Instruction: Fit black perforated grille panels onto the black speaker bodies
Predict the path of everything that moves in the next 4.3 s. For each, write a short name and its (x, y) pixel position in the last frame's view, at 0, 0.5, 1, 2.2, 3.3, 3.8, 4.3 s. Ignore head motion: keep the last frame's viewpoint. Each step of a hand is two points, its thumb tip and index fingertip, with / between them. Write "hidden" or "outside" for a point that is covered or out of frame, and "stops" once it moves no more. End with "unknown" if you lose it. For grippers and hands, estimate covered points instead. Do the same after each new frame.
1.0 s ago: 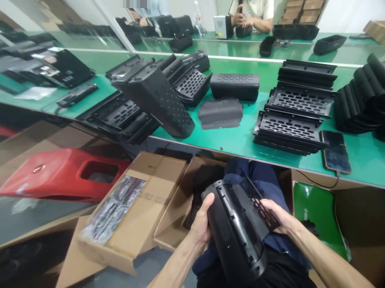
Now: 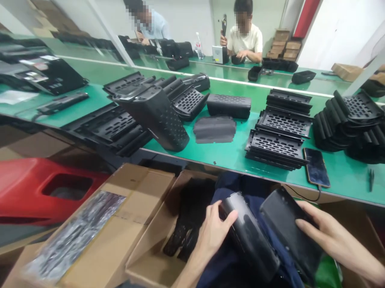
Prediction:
black speaker body: hidden hidden hidden (262, 240) (239, 230) (246, 226) hidden
black perforated grille panel: (292, 232) (248, 230) (238, 225) (226, 230) (190, 230) (189, 226) (172, 238)
right hand: (293, 219)/(284, 203) (249, 220)/(244, 201) (247, 226)/(241, 200) (261, 206)/(256, 198) (245, 222)/(244, 206) (257, 224)/(254, 202) unknown

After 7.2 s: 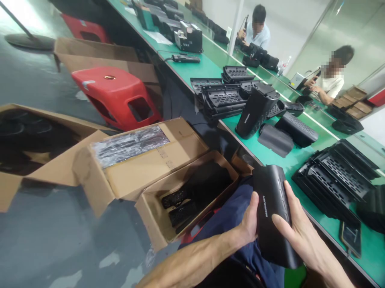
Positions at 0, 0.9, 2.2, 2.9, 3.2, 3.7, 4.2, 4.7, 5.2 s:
black speaker body: (275, 214) (307, 204) (283, 215) (287, 218) (289, 221) (285, 225) (278, 228) (271, 225) (261, 228)
left hand: (253, 192)/(279, 195) (271, 179)/(275, 134) unknown
right hand: (274, 210)/(286, 182) (305, 228)/(348, 219) (284, 228)/(301, 190) (297, 246)/(312, 217) (300, 251)/(311, 224) (294, 248)/(303, 227) (289, 252)/(297, 227) (290, 245)/(286, 225) (290, 233)/(279, 223)

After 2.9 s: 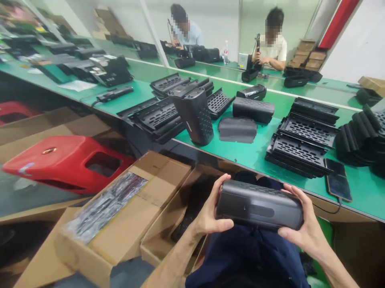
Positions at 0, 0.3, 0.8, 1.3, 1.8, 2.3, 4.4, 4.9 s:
black speaker body: (260, 206) (262, 208) (266, 210) (263, 215) (258, 215) (250, 223) hidden hidden
left hand: (233, 227)/(229, 176) (234, 226)/(231, 177) (237, 222)/(237, 181) (237, 219)/(235, 188) (231, 214)/(232, 190) (225, 211)/(226, 193) (230, 169)/(232, 173) (246, 137)/(245, 141)
right hand: (279, 228)/(288, 189) (283, 232)/(290, 196) (284, 226)/(289, 200) (281, 233)/(285, 202) (279, 225)/(277, 204) (277, 213)/(271, 205) unknown

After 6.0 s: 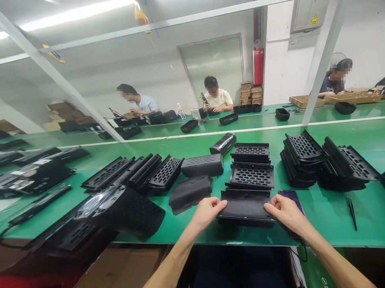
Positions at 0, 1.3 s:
black perforated grille panel: (247, 206) (243, 225)
thin black fabric sheet: (247, 208) (242, 228)
left hand: (227, 201)/(218, 212) (213, 225)/(215, 231)

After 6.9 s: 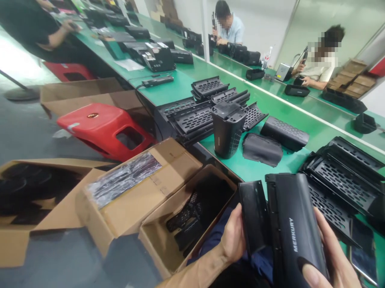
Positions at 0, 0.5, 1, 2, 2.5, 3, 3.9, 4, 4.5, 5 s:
black speaker body: hidden (279, 219) (275, 222) (300, 215) (315, 223) (288, 217) (325, 251) (327, 251) (334, 259) (330, 261)
left hand: (242, 201)/(265, 201) (249, 204)/(268, 197) (255, 211)/(267, 195) (272, 207)/(266, 153) (276, 217)/(277, 162) (265, 257)/(250, 171) (289, 254)/(278, 189) (290, 256)/(279, 190) (288, 257)/(283, 190) (284, 253)/(280, 192)

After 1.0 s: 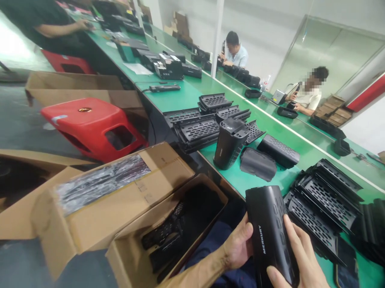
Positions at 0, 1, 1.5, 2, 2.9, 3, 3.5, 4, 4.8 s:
black speaker body: (271, 236) (293, 229) (308, 236) (284, 229) (316, 263) (318, 263) (324, 271) (320, 273) outside
left hand: (252, 224)/(263, 209) (271, 218)/(266, 168) (274, 228)/(275, 177) (266, 264)/(253, 183) (287, 263)/(275, 202) (287, 265)/(276, 203) (286, 266)/(280, 203) (282, 262)/(277, 205) (238, 284)/(238, 243)
right hand: (276, 257)/(285, 217) (304, 267)/(332, 247) (323, 285)/(358, 247) (289, 249)/(304, 202) outside/(359, 255) outside/(362, 258) outside/(366, 263) outside/(361, 268) outside

